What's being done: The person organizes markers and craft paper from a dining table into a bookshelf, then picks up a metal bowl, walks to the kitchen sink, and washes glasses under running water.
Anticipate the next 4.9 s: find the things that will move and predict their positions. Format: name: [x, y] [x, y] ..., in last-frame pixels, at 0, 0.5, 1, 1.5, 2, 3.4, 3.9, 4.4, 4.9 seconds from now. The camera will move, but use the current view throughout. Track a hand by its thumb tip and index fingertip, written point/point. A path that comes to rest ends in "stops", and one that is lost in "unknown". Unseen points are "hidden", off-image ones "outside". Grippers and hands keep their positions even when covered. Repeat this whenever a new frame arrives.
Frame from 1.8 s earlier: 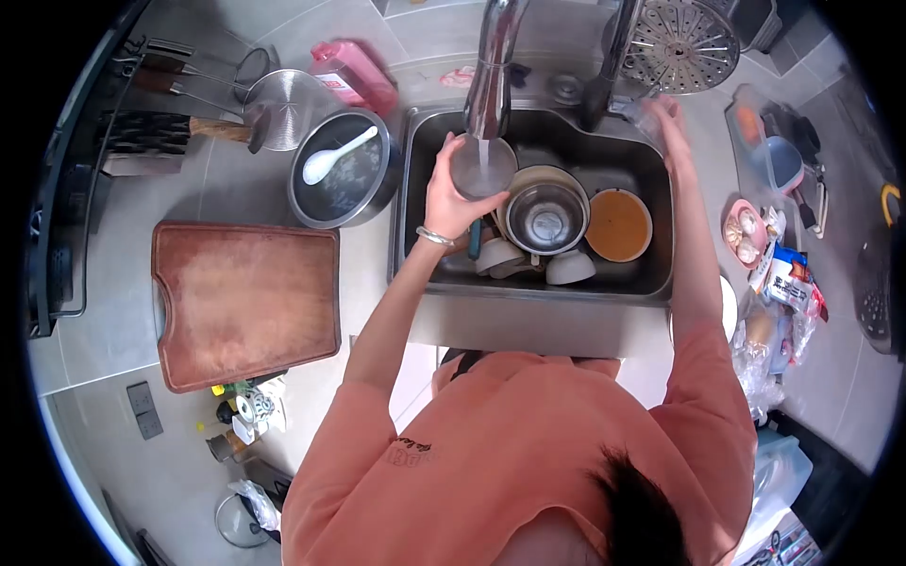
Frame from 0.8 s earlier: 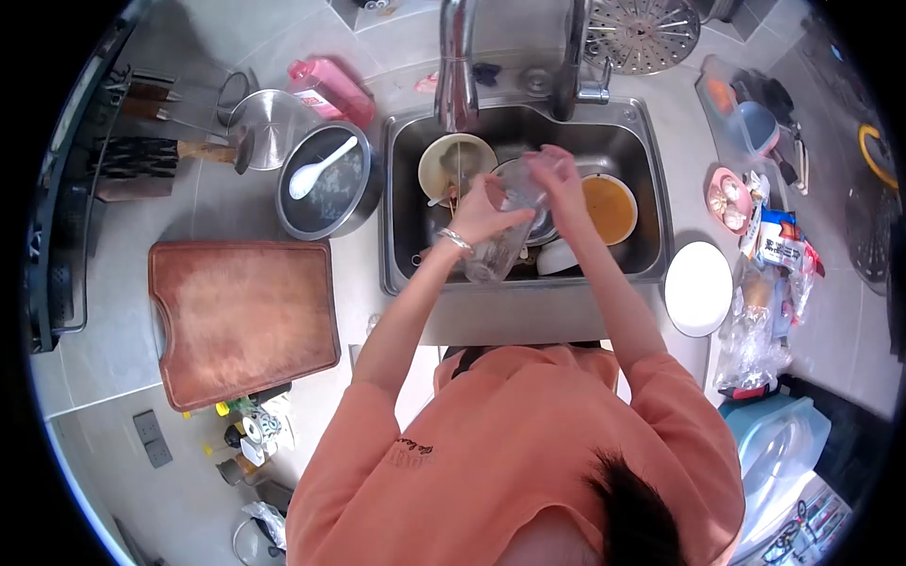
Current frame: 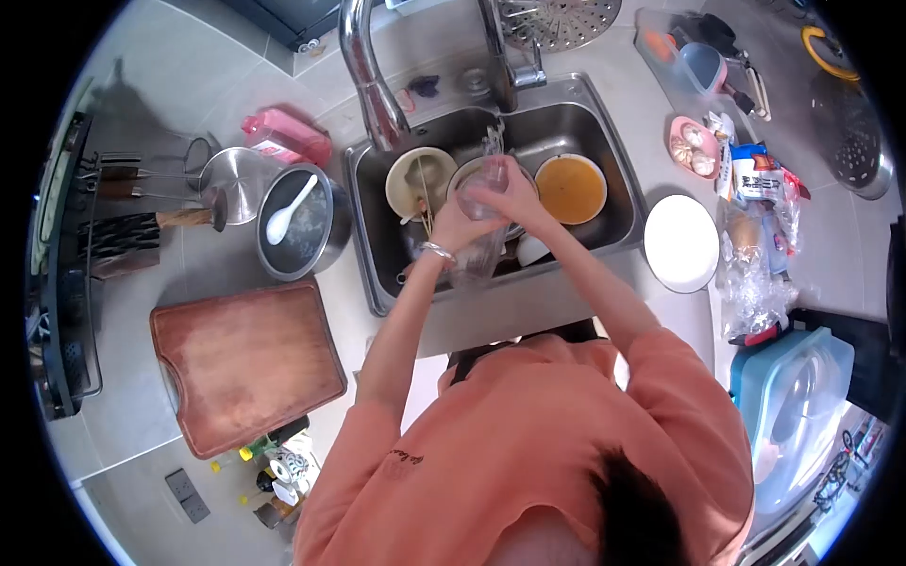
tall clear plastic jar: [480, 233] [468, 235] [450, 256] [470, 271] [451, 271] [398, 231] [431, 192] [426, 187] [432, 193]
clear plastic lid: [488, 177] [492, 168] [511, 178] [488, 160] [445, 202] [468, 199] [485, 169] [500, 142] hidden
left hand: [504, 216]/[480, 178] [501, 212]/[485, 185] [433, 209]/[472, 224] [455, 220]/[466, 230] [459, 233]/[418, 209] [400, 258]/[415, 227] [490, 215]/[499, 191] [477, 208]/[487, 184] [484, 220]/[497, 198]
right hand: [473, 183]/[493, 151] [475, 170]/[492, 153] [512, 184]/[505, 150] [466, 173]/[486, 145] [434, 201]/[442, 183] [477, 219]/[451, 171] [565, 93]/[535, 47] [519, 160]/[467, 118] [481, 203]/[407, 176]

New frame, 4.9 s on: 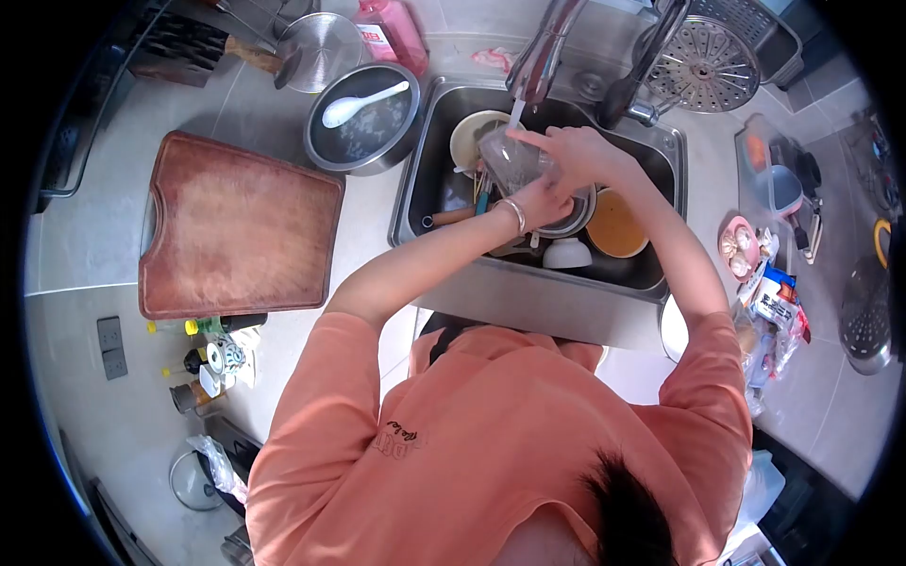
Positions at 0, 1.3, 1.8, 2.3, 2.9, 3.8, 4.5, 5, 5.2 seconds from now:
tall clear plastic jar: [512, 160] [443, 179] [443, 170] [432, 230] [431, 217] [380, 162] [402, 180] hidden hidden
clear plastic lid: hidden [535, 141] [538, 190] [483, 224] [437, 174] hidden hidden hidden hidden
left hand: [546, 209]/[568, 197] [487, 192]/[487, 136] [494, 198]/[501, 171] [483, 247]/[484, 185] [456, 206]/[459, 151] [445, 181]/[449, 123] [483, 211]/[482, 160] [477, 213]/[489, 156] [485, 195]/[494, 164]
right hand: [564, 194]/[513, 132] [524, 153]/[537, 106] [533, 207]/[540, 168] [493, 245]/[464, 168] [420, 162]/[415, 113] [415, 235]/[416, 218] [490, 153]/[489, 147] [488, 152]/[489, 146] [527, 152]/[533, 146]

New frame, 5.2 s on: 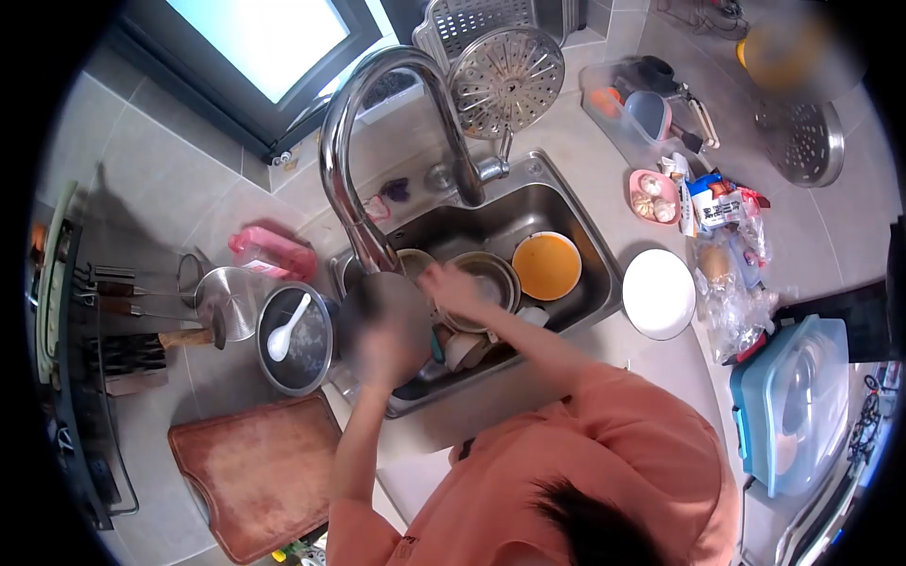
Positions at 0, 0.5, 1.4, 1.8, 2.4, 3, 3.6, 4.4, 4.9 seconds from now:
tall clear plastic jar: hidden hidden [367, 366] [415, 358] [505, 323] [570, 257] [454, 319] [455, 305] [564, 193]
clear plastic lid: hidden hidden hidden [489, 289] [510, 320] [577, 252] hidden hidden [607, 182]
left hand: [419, 346]/[407, 318] [419, 347]/[419, 345] [424, 359]/[411, 316] [467, 349]/[431, 299] [534, 336]/[475, 295] [577, 281]/[558, 228] [513, 285]/[498, 243] [507, 294]/[506, 259] [601, 210]/[599, 144]
right hand: [429, 283]/[431, 271] [484, 149]/[505, 133] [499, 294]/[489, 280] [478, 309]/[481, 284] [510, 355]/[509, 291] [568, 296]/[580, 196] [518, 272]/[498, 242] [524, 285]/[502, 262] [592, 208]/[600, 139]

